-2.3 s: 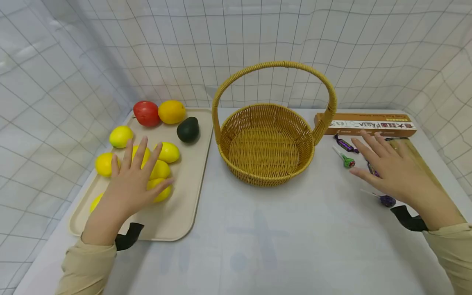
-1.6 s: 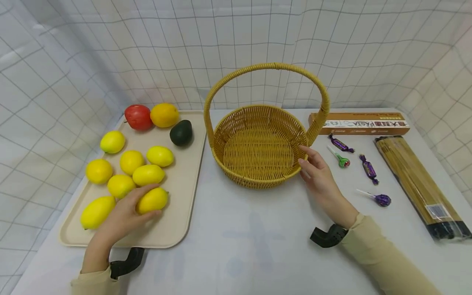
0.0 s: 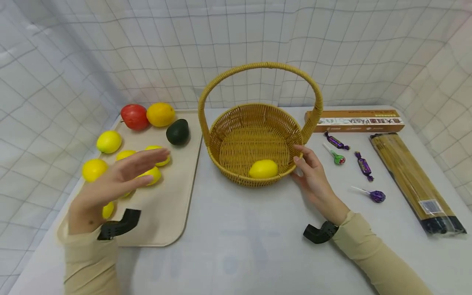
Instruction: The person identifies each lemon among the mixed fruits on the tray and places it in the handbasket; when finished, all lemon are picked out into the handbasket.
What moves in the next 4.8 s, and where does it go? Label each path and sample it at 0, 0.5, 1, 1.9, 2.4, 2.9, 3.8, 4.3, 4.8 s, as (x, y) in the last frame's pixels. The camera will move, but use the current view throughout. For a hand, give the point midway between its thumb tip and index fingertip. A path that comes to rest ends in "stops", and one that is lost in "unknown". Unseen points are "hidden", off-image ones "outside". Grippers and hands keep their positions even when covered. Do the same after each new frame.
yellow lemon: (100, 211) (97, 212) (118, 190) (244, 166) (245, 155) stops
yellow lemon: (118, 185) (118, 185) (118, 185) (118, 185) (118, 185) (118, 185) (107, 188) (200, 151) (235, 132)
left hand: (151, 166) (90, 209) (118, 187) (244, 166) (205, 156) (86, 170) (105, 169) (205, 147) (238, 124)

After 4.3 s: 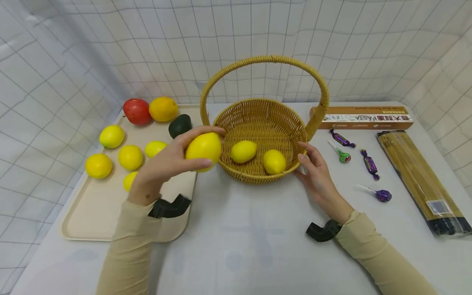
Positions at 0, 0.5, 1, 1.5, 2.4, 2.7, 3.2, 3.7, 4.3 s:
yellow lemon: (204, 151) (239, 130) (235, 156) (225, 147) stops
yellow lemon: (137, 181) (137, 181) (137, 181) (137, 181) (150, 183) (181, 169) (251, 129) (248, 139) (252, 148)
left hand: (209, 146) (242, 121) (246, 144) (147, 144) (149, 181) (183, 164) (250, 124) (248, 136) (244, 139)

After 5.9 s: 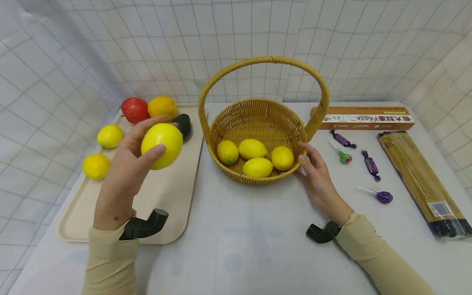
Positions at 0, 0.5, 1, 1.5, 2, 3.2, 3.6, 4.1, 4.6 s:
yellow lemon: (162, 146) (279, 133) (283, 137) (273, 140) stops
yellow lemon: (129, 159) (129, 159) (129, 159) (129, 159) (129, 159) (240, 134) (263, 116) (253, 131) (253, 129)
left hand: (164, 132) (283, 127) (284, 129) (266, 142) (123, 138) (242, 132) (264, 111) (256, 124) (227, 139)

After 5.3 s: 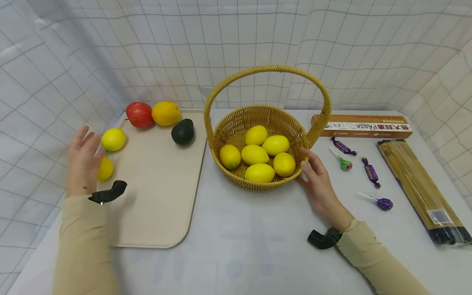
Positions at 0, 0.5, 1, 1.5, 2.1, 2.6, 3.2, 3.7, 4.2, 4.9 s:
yellow lemon: (114, 139) (120, 136) (111, 131) (188, 144) (241, 129) (242, 139) stops
yellow lemon: (102, 169) (102, 169) (102, 169) (102, 169) (102, 169) (102, 169) (102, 169) (113, 164) (139, 155) hidden
left hand: (88, 129) (115, 129) (104, 124) (183, 139) (238, 123) (239, 134) (85, 150) (108, 157) (133, 153) unknown

